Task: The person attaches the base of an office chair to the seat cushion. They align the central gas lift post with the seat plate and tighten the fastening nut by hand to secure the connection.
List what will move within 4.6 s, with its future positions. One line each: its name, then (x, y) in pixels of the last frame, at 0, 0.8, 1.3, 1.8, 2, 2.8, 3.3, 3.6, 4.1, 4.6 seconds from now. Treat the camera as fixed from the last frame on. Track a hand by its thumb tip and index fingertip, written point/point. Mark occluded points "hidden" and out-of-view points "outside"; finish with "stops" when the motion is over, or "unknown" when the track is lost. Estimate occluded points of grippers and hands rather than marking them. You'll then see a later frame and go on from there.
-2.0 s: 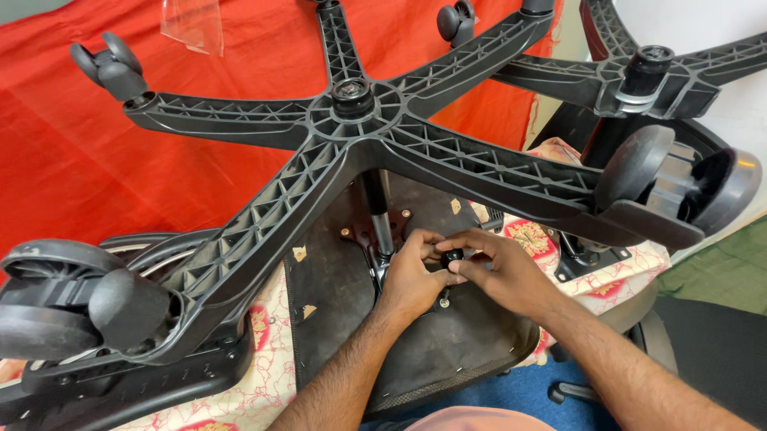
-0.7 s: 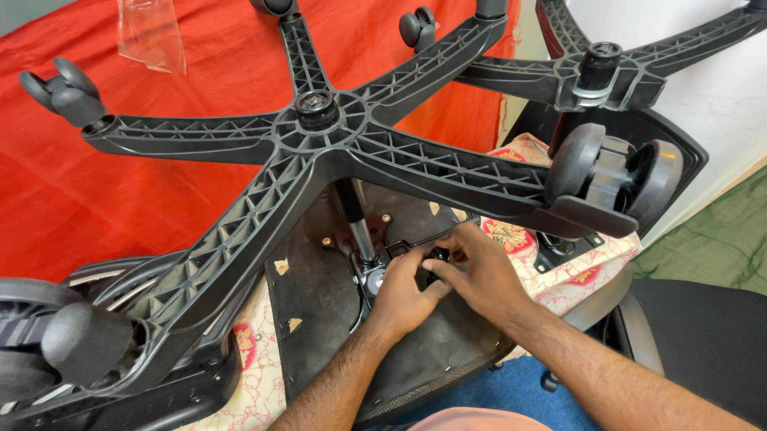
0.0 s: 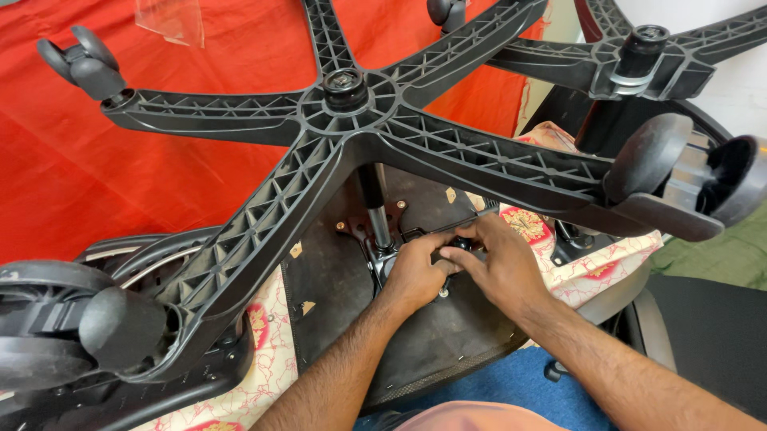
left hand: (459, 266)/(456, 235) (453, 264)/(453, 241) (455, 265)/(438, 247) (447, 271)/(445, 245) (451, 271)/(439, 246) (450, 270)/(446, 246) (460, 263)/(435, 242) (456, 263)/(439, 251) (451, 262)/(448, 242) (451, 261)/(442, 244)
right hand: (444, 253)/(461, 232) (447, 255)/(454, 235) (446, 257)/(436, 233) (438, 261)/(454, 238) (437, 263)/(443, 241) (442, 264)/(453, 237) (450, 254)/(434, 233) (447, 259)/(440, 238) (451, 256)/(439, 231) (447, 256)/(445, 235)

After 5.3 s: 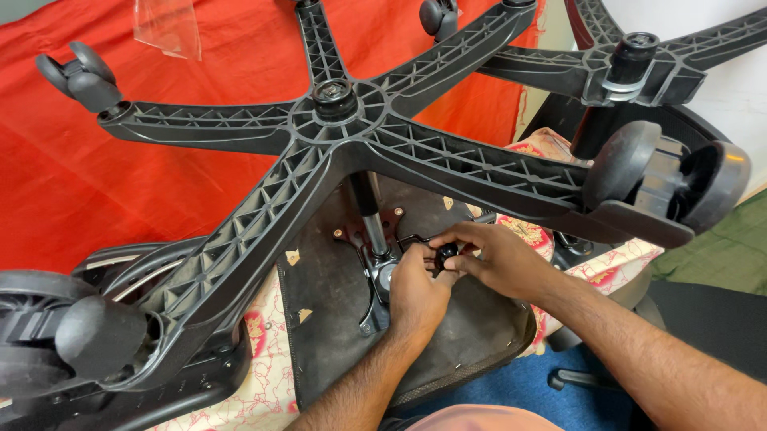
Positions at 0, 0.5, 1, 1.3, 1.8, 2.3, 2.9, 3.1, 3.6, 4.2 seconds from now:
black-handled screwdriver: (446, 253) (458, 266) (445, 264) (446, 263) (455, 270) (435, 273) (437, 266) (442, 258) stops
left hand: (458, 266)/(437, 257) (459, 283)/(469, 260) (452, 282)/(451, 258) (452, 280)/(438, 267) (447, 286)/(455, 259) (436, 290)/(428, 239) (432, 278)/(437, 256) (440, 277)/(435, 235) (437, 275)/(435, 232) (438, 277)/(441, 232)
right hand: (448, 266)/(437, 245) (455, 274)/(477, 257) (449, 276)/(436, 249) (442, 277)/(438, 254) (444, 282)/(458, 258) (429, 288)/(430, 261) (430, 279)/(425, 250) (433, 273)/(438, 246) (427, 273)/(441, 249) (426, 274)/(439, 250)

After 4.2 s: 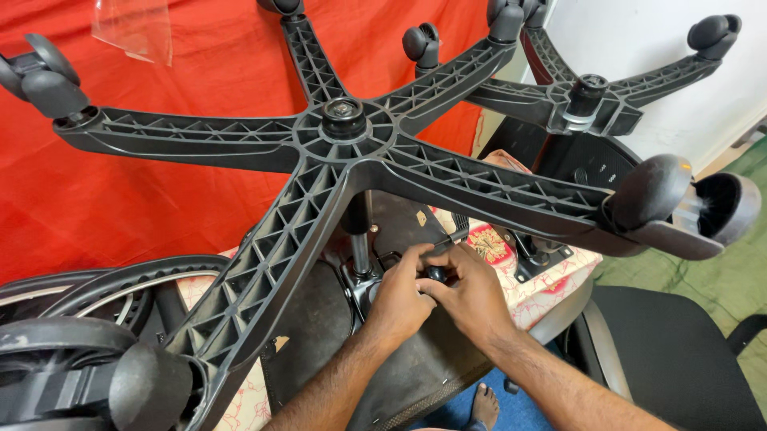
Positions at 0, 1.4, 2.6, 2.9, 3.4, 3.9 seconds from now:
left hand: (427, 289)/(429, 245) (444, 287)/(435, 269) (445, 295)/(430, 245) (442, 292)/(426, 243) (441, 292)/(431, 249) (433, 286)/(425, 242)
right hand: (419, 286)/(430, 262) (439, 283)/(438, 258) (430, 279)/(446, 261) (428, 281)/(457, 271) (435, 283)/(444, 260) (431, 288)/(431, 257)

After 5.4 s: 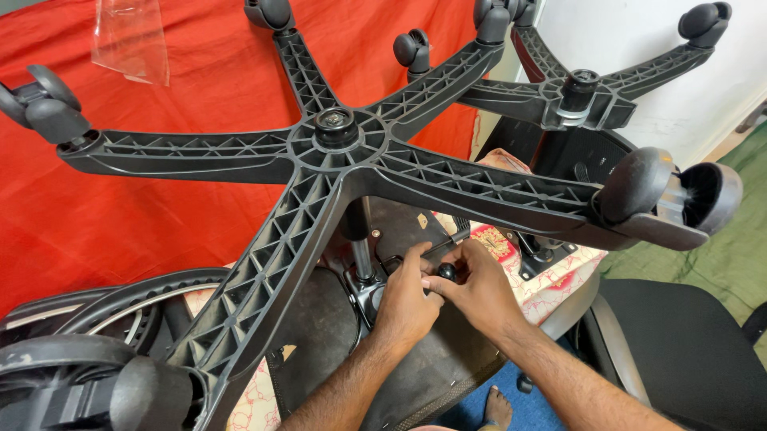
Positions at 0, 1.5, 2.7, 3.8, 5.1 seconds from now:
left hand: (437, 293)/(424, 245) (446, 298)/(425, 262) (441, 296)/(425, 275) (443, 293)/(433, 274) (448, 300)/(437, 275)
right hand: (426, 284)/(450, 267) (433, 282)/(442, 262) (424, 283)/(447, 271) (438, 288)/(432, 261) (439, 284)/(436, 262)

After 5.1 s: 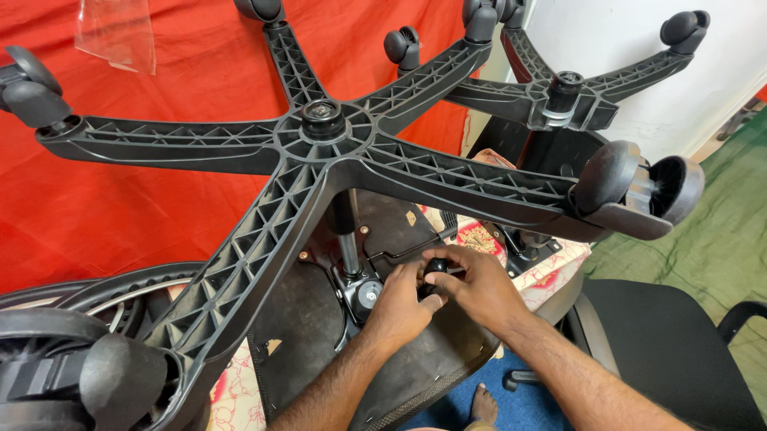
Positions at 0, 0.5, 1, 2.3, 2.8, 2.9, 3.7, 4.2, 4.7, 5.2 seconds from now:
right hand: (431, 279)/(428, 258) (418, 282)/(445, 269) (429, 278)/(431, 257) (418, 279)/(435, 259) (432, 275)/(433, 253) (427, 276)/(436, 256) (435, 278)/(423, 258) (420, 281)/(441, 272) (432, 278)/(419, 260) (415, 281)/(444, 269)

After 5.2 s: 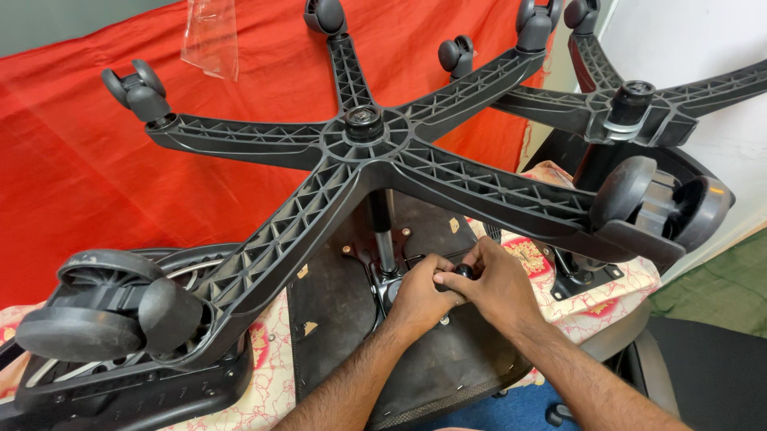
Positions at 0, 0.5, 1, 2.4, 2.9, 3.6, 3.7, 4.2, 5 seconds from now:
left hand: (467, 299)/(450, 273) (458, 289)/(452, 270) (464, 294)/(446, 263) (471, 292)/(448, 246) (463, 286)/(443, 244) (467, 294)/(442, 245) (467, 294)/(444, 244) (457, 288)/(444, 245) (456, 287)/(445, 246)
right hand: (441, 282)/(473, 273) (457, 281)/(448, 260) (448, 281)/(459, 263) (456, 276)/(451, 258) (454, 279)/(455, 260) (446, 287)/(469, 271) (447, 286)/(470, 273) (461, 281)/(448, 261) (462, 285)/(445, 259)

